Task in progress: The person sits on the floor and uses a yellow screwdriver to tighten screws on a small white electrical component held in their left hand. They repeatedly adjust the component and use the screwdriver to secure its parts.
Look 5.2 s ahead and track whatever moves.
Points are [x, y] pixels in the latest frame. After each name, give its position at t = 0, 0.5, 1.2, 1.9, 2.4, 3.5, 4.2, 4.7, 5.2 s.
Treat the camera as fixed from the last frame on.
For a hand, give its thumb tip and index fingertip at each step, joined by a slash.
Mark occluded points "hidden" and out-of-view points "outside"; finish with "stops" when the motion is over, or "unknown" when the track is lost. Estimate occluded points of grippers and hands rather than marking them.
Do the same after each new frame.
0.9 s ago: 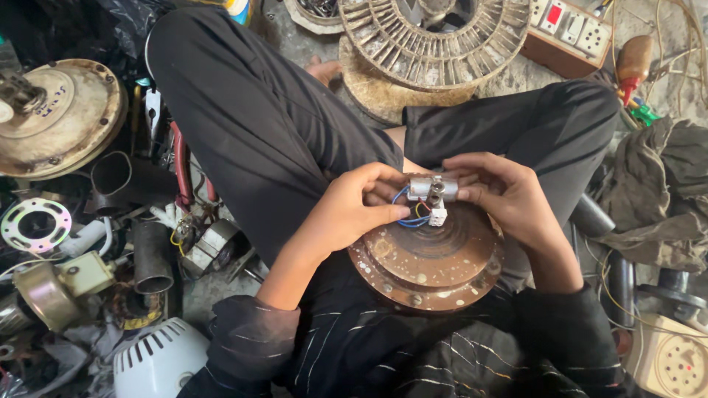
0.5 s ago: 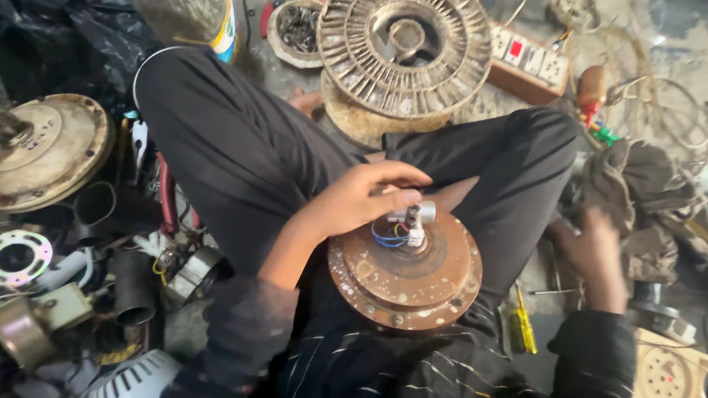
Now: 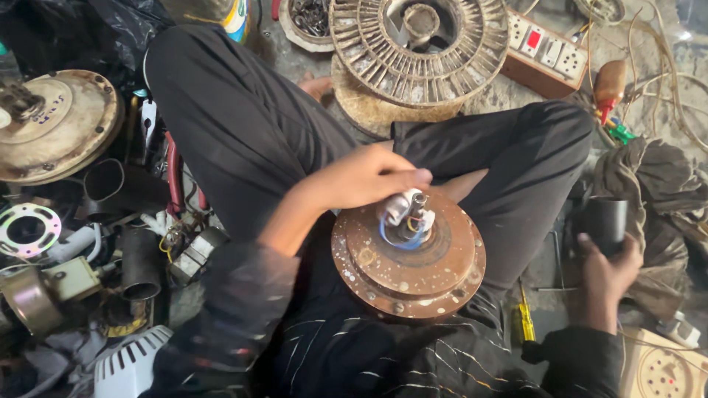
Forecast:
black metal pipe: [604, 227] [645, 205] [567, 184] [342, 196] [643, 168] [629, 214] [612, 211] [605, 212] [598, 208]
brown ceiling fan motor with capacitor: [408, 250] [411, 250] [411, 248] [393, 253] [396, 251] [411, 246] stops
left hand: [425, 181]/[406, 197] [306, 144]/[323, 152] [391, 157]/[398, 156] [244, 143]/[269, 148] [416, 204]/[444, 184] [404, 150]/[393, 140] [423, 210]/[448, 189] [433, 198]/[432, 167] [427, 204]/[447, 192]
right hand: [580, 236]/[611, 234] [613, 218]/[632, 213] [546, 215]/[601, 128] [351, 208]/[322, 147] [695, 147]/[679, 124] outside/[692, 202] [679, 239]/[669, 205] [658, 234]/[655, 194] [645, 230]/[651, 187]

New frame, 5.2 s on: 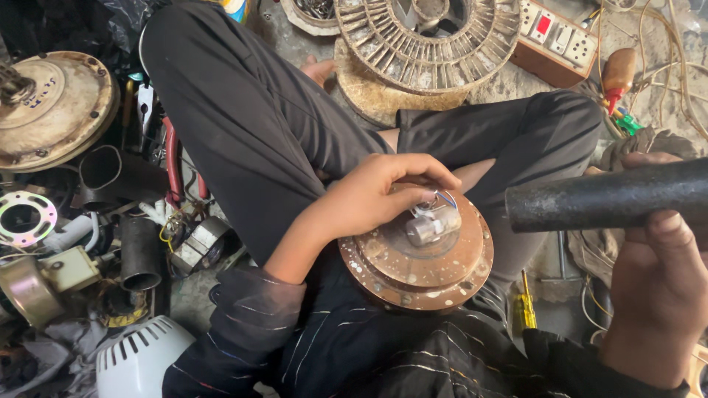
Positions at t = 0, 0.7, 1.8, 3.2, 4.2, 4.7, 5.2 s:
black metal pipe: [611, 198] [605, 198] [599, 201] [584, 202] [591, 198] [634, 208] [596, 223]
left hand: [434, 197]/[454, 184] [427, 194]/[456, 166] [429, 165]/[428, 153] [461, 210]/[439, 182] [436, 150]/[420, 159] [450, 192]/[452, 185] [453, 184]/[452, 179]
right hand: [661, 220]/[667, 175] [650, 219]/[657, 180] [638, 215]/[687, 162] [616, 217]/[674, 158] [628, 208]/[668, 162] [625, 212]/[666, 195] [589, 219]/[628, 214]

